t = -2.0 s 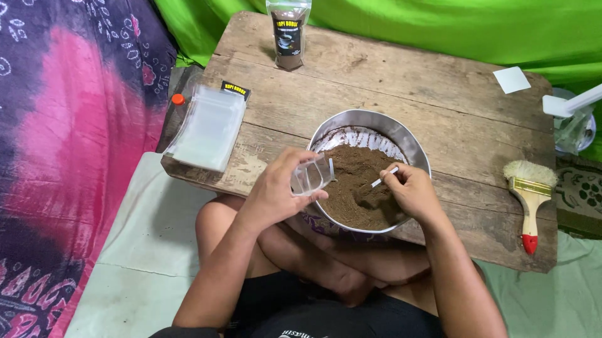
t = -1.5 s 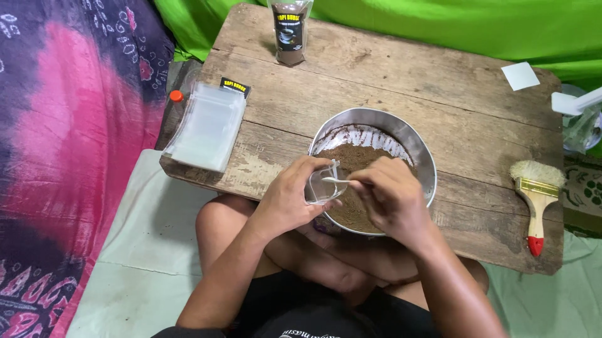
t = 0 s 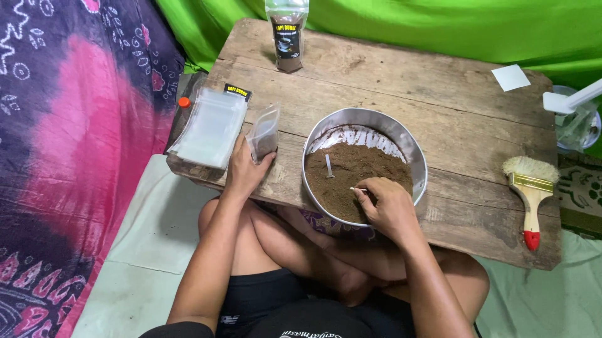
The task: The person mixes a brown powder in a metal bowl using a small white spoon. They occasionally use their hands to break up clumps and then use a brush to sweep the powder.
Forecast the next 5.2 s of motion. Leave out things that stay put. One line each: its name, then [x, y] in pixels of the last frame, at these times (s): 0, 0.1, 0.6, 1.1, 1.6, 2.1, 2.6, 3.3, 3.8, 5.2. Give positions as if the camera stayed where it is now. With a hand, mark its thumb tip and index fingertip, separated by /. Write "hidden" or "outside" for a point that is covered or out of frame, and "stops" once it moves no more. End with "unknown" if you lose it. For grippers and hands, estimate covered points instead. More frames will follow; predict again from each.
clear plastic pouch partly filled with brown powder: [264, 134] [264, 134] [236, 120] stops
small white plastic spoon: [356, 190] [356, 190] [357, 190] [356, 189] [361, 190] [366, 181] [368, 181] [372, 181] hidden [378, 178]
small translucent white plastic spoon: [329, 166] [329, 166] [329, 166] [345, 173] hidden hidden hidden hidden [339, 166] [340, 168]
left hand: [274, 157]/[258, 136] [275, 157]/[254, 132] [291, 188]/[283, 171] [341, 179]/[340, 175] [337, 173]/[338, 173] [341, 178]/[337, 181] [340, 177]/[337, 179] [340, 175]/[346, 167] [339, 172]/[338, 170] [340, 174]/[336, 171]
right hand: [355, 191]/[357, 189] [356, 191]/[357, 190] [355, 192]/[356, 189] [359, 192]/[357, 189] [362, 187]/[361, 175] [363, 188]/[360, 169] [371, 188]/[359, 167] [371, 189]/[370, 182] [353, 176]/[350, 177] [373, 183]/[372, 178]

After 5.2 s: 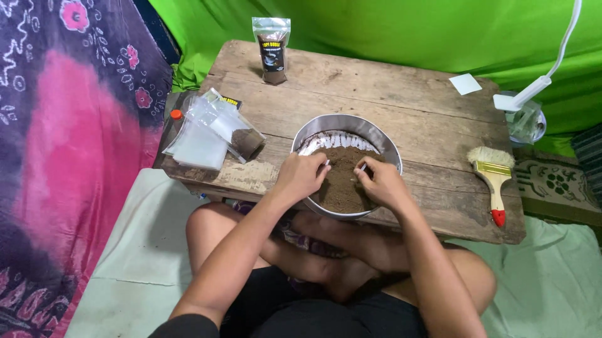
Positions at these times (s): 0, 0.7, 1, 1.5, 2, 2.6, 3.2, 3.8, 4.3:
left hand: [327, 168]/[323, 165] [329, 136]/[326, 137] [318, 168]/[316, 168] [319, 175]/[314, 181] [320, 186]/[320, 185] [324, 187]/[324, 188] [323, 183]/[323, 182] [322, 180]/[324, 180] [326, 181]/[329, 180]
right hand: [357, 173]/[356, 170] [354, 144]/[356, 143] [356, 186]/[360, 187] [367, 177]/[370, 178] [351, 193]/[352, 191] [348, 193]/[349, 190] [358, 185]/[356, 183] [354, 185]/[354, 185] [364, 181]/[362, 179]

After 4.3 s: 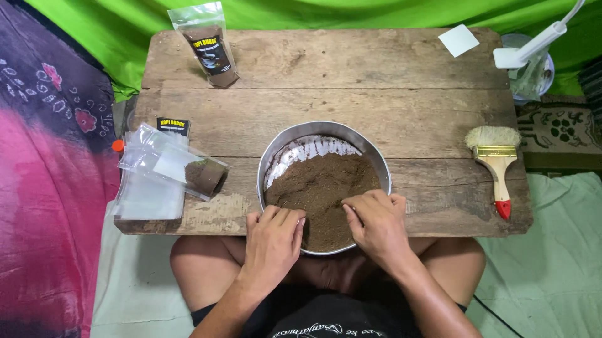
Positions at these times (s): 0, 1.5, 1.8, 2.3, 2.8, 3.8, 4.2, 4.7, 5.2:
small white plastic spoon: hidden [356, 211] [345, 206] hidden hidden [308, 221] [316, 218] [327, 214] [337, 211]
small translucent white plastic spoon: hidden hidden [315, 221] [299, 205] [297, 205] [283, 196] hidden hidden hidden
left hand: [301, 221]/[304, 219] [303, 228]/[304, 230] [315, 224]/[316, 222] [297, 212]/[302, 207] [294, 211]/[298, 207] [281, 203]/[284, 198] [283, 203]/[286, 199] [298, 215]/[299, 217] [305, 217]/[307, 215]
right hand: [346, 208]/[344, 205] [358, 206]/[363, 215] [341, 205]/[341, 206] [361, 199]/[364, 202] [350, 206]/[356, 210] [315, 226]/[315, 227] [344, 208]/[344, 207] [338, 217]/[340, 215] [341, 209]/[339, 206]

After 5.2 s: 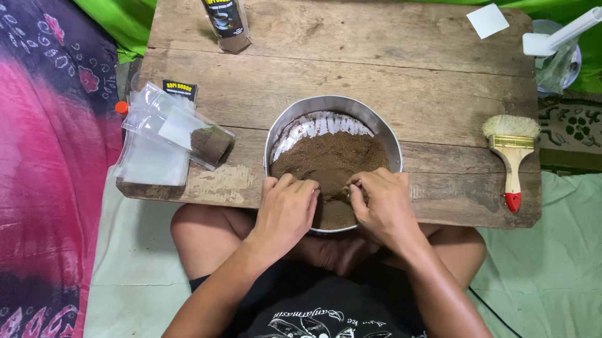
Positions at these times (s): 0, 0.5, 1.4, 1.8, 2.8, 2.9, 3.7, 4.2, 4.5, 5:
small white plastic spoon: [347, 190] [334, 219] hidden hidden hidden hidden hidden hidden hidden hidden
left hand: [315, 194]/[317, 191] [317, 223]/[314, 226] [307, 215]/[305, 222] [291, 191]/[294, 191] [268, 169]/[274, 159] stops
right hand: [351, 188]/[350, 185] [349, 221]/[338, 218] [349, 222]/[342, 221] [345, 212]/[341, 213] [301, 206]/[300, 208] [307, 211]/[309, 213] [334, 202]/[322, 212] [345, 191]/[339, 186] [363, 185]/[367, 186] [351, 195]/[353, 194]

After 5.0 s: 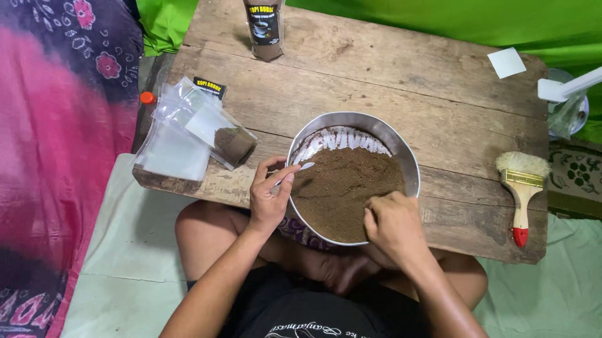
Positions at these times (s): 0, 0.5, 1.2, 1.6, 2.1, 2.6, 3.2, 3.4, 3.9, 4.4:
small white plastic spoon: hidden hidden hidden hidden [360, 208] hidden hidden hidden [381, 188] [372, 194]
small translucent white plastic spoon: [296, 171] [297, 168] [297, 169] [297, 169] [299, 170] [306, 195] [310, 192] [312, 191] [315, 188] hidden
left hand: [289, 173]/[297, 164] [290, 172]/[297, 163] [289, 173]/[297, 164] [290, 172]/[297, 163] [292, 171]/[298, 162] [304, 199]/[310, 190] [322, 210]/[320, 211] [331, 227]/[329, 230] [314, 190]/[318, 186] [347, 184]/[348, 176]
right hand: [366, 211]/[368, 210] [358, 209]/[359, 208] [365, 215]/[373, 219] [349, 202]/[345, 196] [367, 212]/[363, 215] [386, 206]/[391, 208] [378, 208]/[379, 207] [354, 224]/[359, 228] [386, 196]/[383, 188] [380, 197]/[374, 194]

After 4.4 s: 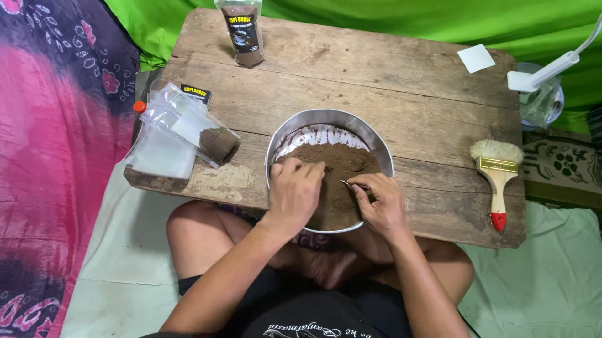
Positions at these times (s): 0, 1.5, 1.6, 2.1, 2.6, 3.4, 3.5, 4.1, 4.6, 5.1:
small white plastic spoon: [345, 183] hidden hidden hidden hidden hidden [319, 181] [336, 175] [348, 170] [354, 171]
left hand: [322, 174]/[323, 167] [281, 171]/[289, 163] [282, 171]/[289, 164] [279, 170]/[286, 160] [279, 169]/[286, 161] [280, 170]/[287, 163] [281, 169]/[288, 163] [285, 170]/[290, 163] [330, 189]/[332, 190] [326, 182]/[331, 182]
right hand: [353, 185]/[347, 182] [354, 170]/[351, 164] [339, 176]/[335, 172] [323, 196]/[320, 201] [356, 192]/[357, 190] [338, 185]/[340, 178] [321, 188]/[319, 183] [340, 189]/[337, 183] [354, 175]/[349, 173] [358, 174]/[353, 171]

